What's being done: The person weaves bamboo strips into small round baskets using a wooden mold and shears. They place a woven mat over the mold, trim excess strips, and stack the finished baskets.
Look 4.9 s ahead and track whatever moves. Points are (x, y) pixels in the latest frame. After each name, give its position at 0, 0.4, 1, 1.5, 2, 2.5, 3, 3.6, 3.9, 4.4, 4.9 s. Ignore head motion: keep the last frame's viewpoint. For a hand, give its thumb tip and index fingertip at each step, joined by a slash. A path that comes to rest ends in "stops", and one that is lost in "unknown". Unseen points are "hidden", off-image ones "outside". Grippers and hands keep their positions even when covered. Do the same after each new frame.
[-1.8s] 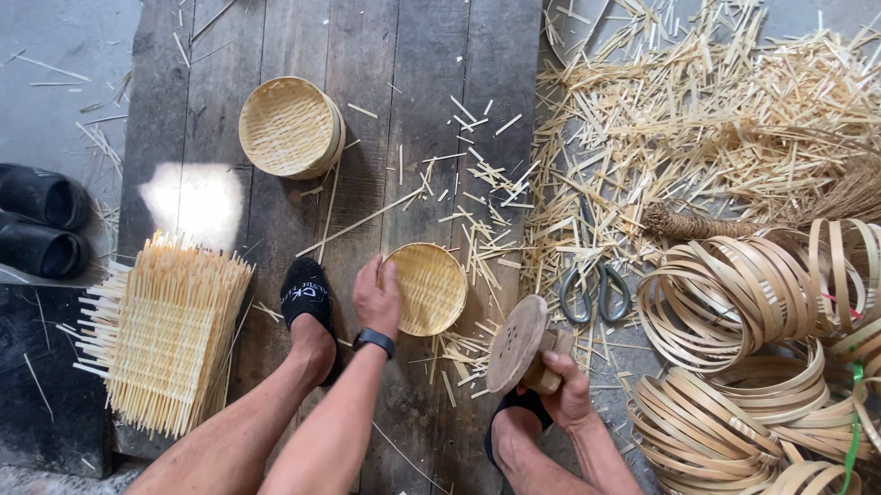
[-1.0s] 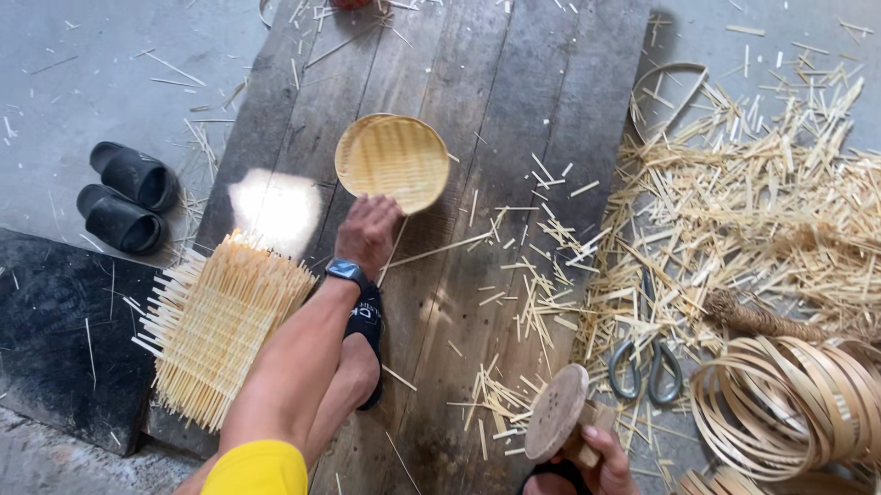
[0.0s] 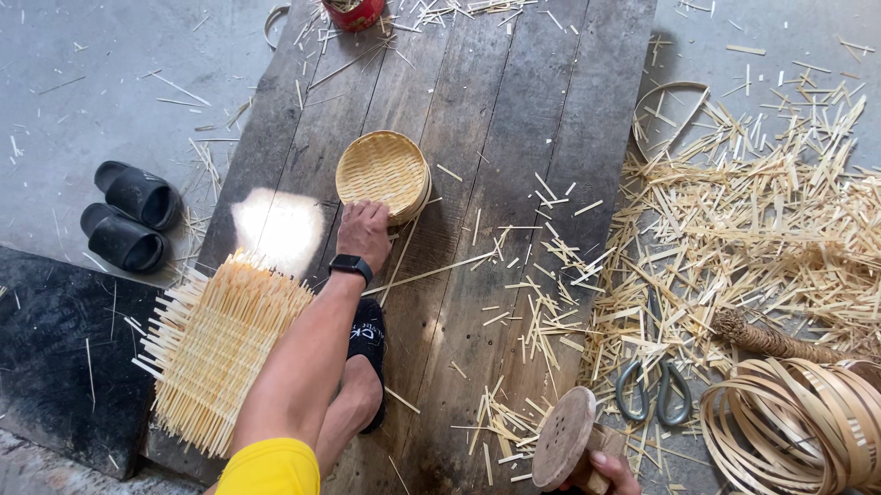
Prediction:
small round woven bamboo basket: (381, 176) (400, 178) stops
round wooden mold with block handle: (567, 439) (543, 386) (527, 346) (527, 346) (527, 346) (527, 346) hidden hidden hidden hidden hidden
woven bamboo mat: hidden hidden hidden hidden (263, 305) (278, 290) (512, 332) (539, 360) (542, 357) (548, 360) (550, 355)
stack of woven bamboo mats: (220, 352) (220, 352) (226, 333) (238, 320) (256, 317) (341, 299) stops
left hand: (378, 221)/(386, 205) (520, 355)/(528, 353) (324, 327)/(266, 272) (291, 310)/(246, 276) (331, 320)/(306, 271) (282, 296)/(272, 267) (480, 375)/(516, 357) (479, 333)/(462, 309) (480, 335)/(474, 321) (510, 378)/(552, 342) (511, 380)/(552, 343)
right hand: (594, 442)/(576, 416) (586, 396)/(557, 372) (575, 403)/(565, 400) (575, 403)/(564, 398) (576, 400)/(566, 396) (581, 396)/(570, 390) (614, 371)/(581, 362) (571, 362)/(581, 353) (575, 359)/(586, 351) stops

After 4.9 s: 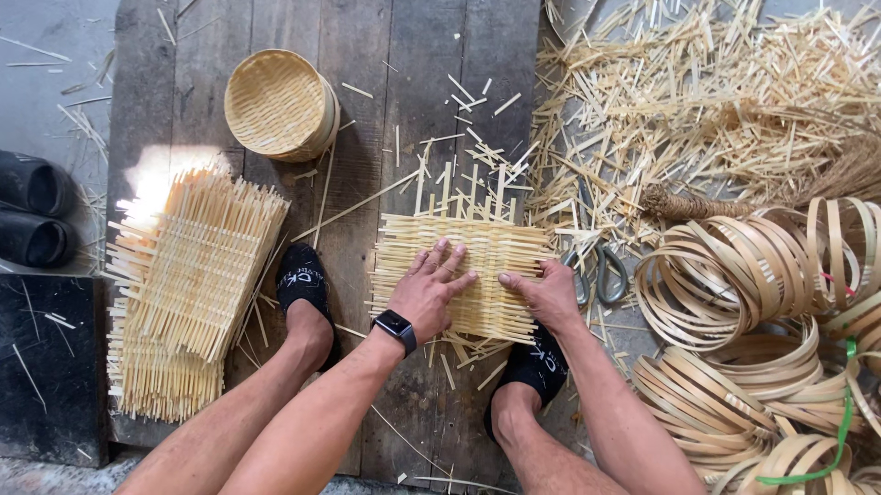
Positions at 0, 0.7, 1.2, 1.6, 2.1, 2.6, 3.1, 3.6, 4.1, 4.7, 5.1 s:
woven bamboo mat: (461, 276) (487, 304) stops
thin bamboo ring: hidden outside outside (755, 372) (630, 467) (555, 455) (519, 293) (509, 337) (499, 286) (493, 269) (499, 265)
left hand: (445, 314)/(478, 270) (465, 315)/(487, 257) (518, 328)/(520, 277) (661, 430)/(677, 369) (552, 369)/(593, 340) (474, 271)/(470, 355) (417, 229)/(446, 247) (467, 250)/(458, 276) (425, 221)/(448, 244) (450, 246)/(446, 235) (450, 254)/(447, 244)
right hand: (503, 278)/(512, 266) outside outside outside (601, 407)/(615, 379) (480, 372)/(508, 361) (653, 274)/(588, 281) (577, 273)/(578, 321) (594, 252)/(567, 274) (558, 262)/(563, 256) (548, 263)/(555, 255)

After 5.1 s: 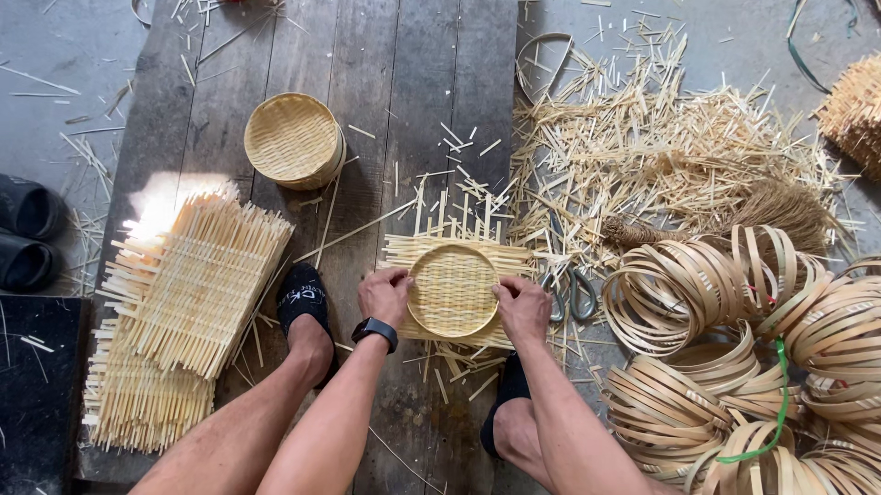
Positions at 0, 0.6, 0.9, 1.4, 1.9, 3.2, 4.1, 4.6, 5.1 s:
round wooden mold with block handle: hidden hidden hidden hidden hidden hidden hidden (436, 318) (437, 278)
woven bamboo mat: (454, 286) (454, 286) (454, 286) (454, 286) (461, 278) (458, 247) (488, 314) (466, 307) (482, 249)
large metal shears: (562, 275) (562, 275) (562, 275) (562, 275) (562, 275) (562, 275) (562, 275) (541, 280) (560, 251)
left hand: (408, 280)/(405, 270) (411, 278)/(405, 272) (410, 281)/(404, 275) (409, 284)/(405, 278) (461, 250)/(459, 241) (448, 235)/(448, 240) (453, 319)/(468, 312) (437, 341)/(413, 308) (462, 312)/(434, 252)
right hand: (496, 288)/(502, 281) (497, 287)/(503, 281) (496, 288)/(503, 282) (498, 291)/(505, 285) (453, 328)/(454, 350) (467, 237)/(469, 254) (608, 264)/(619, 274) (535, 314)/(556, 298) (549, 284)/(551, 285)

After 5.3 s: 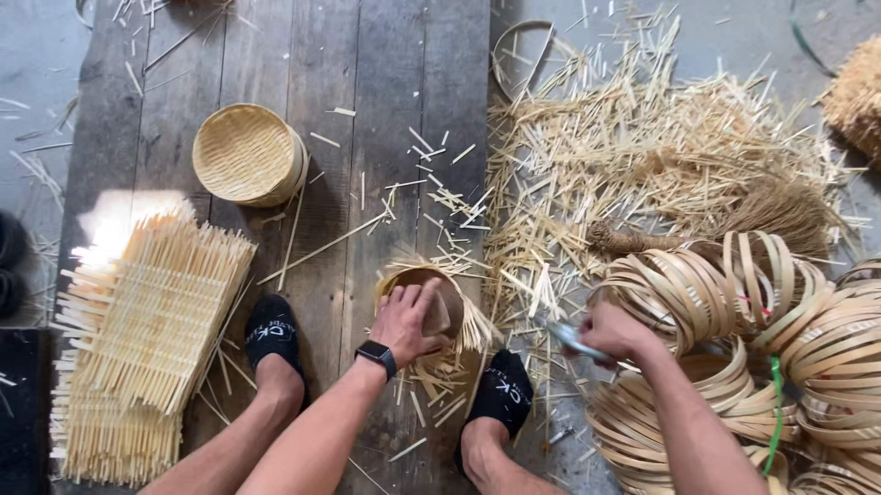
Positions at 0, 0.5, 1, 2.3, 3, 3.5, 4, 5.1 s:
round wooden mold with block handle: (424, 305) (432, 309) (443, 312) stops
large metal shears: (575, 340) (547, 313) (512, 311) (503, 298) (526, 305) (502, 299) (496, 296) (504, 303)
left hand: (445, 351)/(438, 282) (460, 328)/(424, 283) (470, 337)/(444, 285) (466, 335)/(449, 283) (452, 339)/(439, 285) (444, 340)/(448, 288) (460, 333)/(447, 286) (461, 343)/(454, 286)
right hand: (562, 353)/(577, 352) (537, 330)/(564, 330) (537, 322)/(547, 320) (524, 311)/(539, 305) (541, 317)/(556, 309) (535, 307)/(540, 305) (523, 307)/(533, 303) (535, 313)/(541, 311)

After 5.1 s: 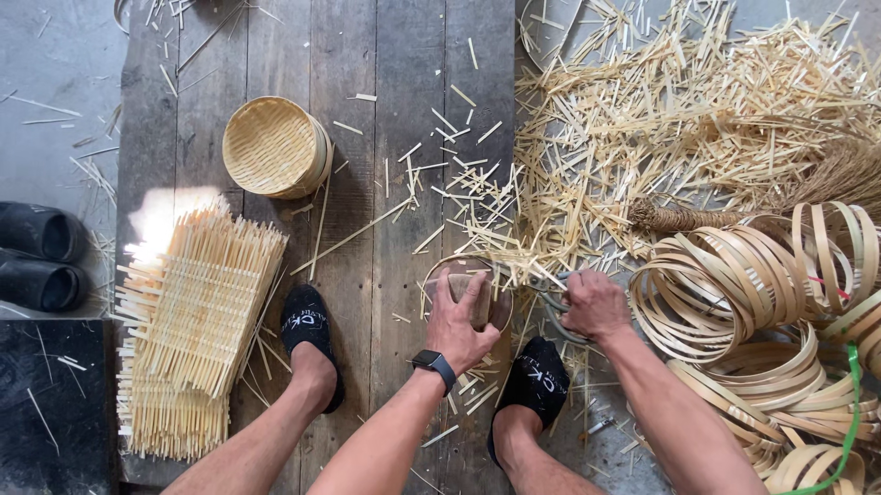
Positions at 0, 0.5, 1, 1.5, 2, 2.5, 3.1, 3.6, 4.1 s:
round wooden mold with block handle: (467, 298) (468, 303) (465, 308) (483, 318) (483, 334) (483, 334) (477, 330) stops
woven bamboo mat: (467, 298) (468, 303) (464, 308) (483, 318) (481, 330) (482, 328) (477, 329) stops
large metal shears: (537, 283) (538, 286) (529, 284) (591, 267) (580, 265) stops
left hand: (489, 328)/(480, 270) (480, 341)/(490, 289) (468, 347)/(495, 308) (499, 344)/(487, 297) (479, 285)/(471, 281) (476, 284)/(469, 279) (446, 309)/(436, 304) (448, 349)/(452, 342) (455, 348)/(460, 346)
right hand: (571, 294)/(578, 292) (569, 297)/(580, 296) (562, 296)/(572, 293) (585, 294)/(613, 273) (512, 307)/(515, 303) (510, 308)/(514, 300) (515, 326)/(517, 325) (510, 337)/(508, 351) (507, 340)/(507, 353)

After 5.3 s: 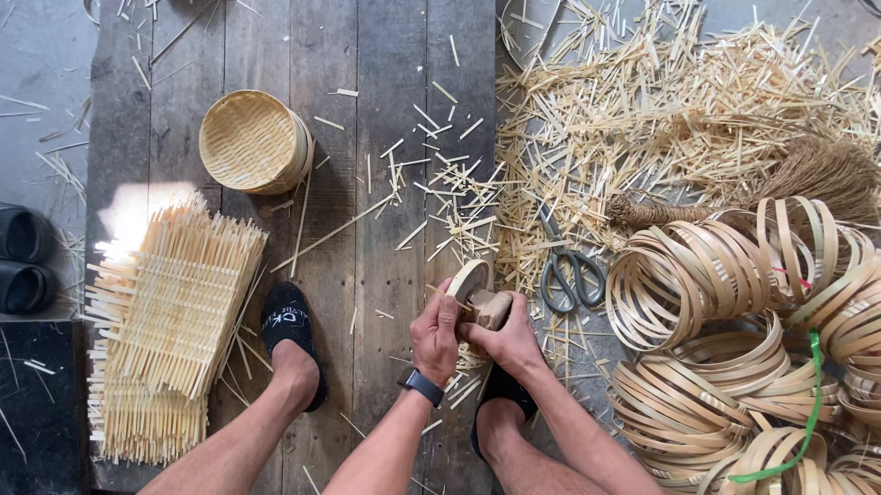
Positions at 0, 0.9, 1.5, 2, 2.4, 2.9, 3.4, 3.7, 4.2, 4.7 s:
round wooden mold with block handle: (482, 302) (469, 308) (459, 310) (451, 312) stops
woven bamboo mat: (463, 292) (378, 294) (437, 308) (435, 289) (446, 256) (202, 127) (224, 138) (228, 143) stops
woven bamboo mat: hidden hidden hidden hidden hidden hidden hidden hidden (180, 298) (17, 228)
left hand: (449, 300)/(447, 279) (330, 259)/(346, 260) (412, 258)/(411, 255) (451, 347)/(460, 320) (400, 286)/(413, 267) (234, 174)/(247, 164) (257, 192)/(264, 174) (265, 196)/(269, 176) (235, 320)/(184, 296) (34, 247)/(21, 215)
right hand: (462, 330)/(501, 296) (513, 313)/(497, 309) (490, 303)/(494, 298) (548, 300)/(550, 295) (516, 349)/(517, 337) (513, 341)/(512, 331) (513, 341)/(512, 332) (514, 340)/(513, 331) (511, 340)/(512, 331) (517, 331)/(513, 326)

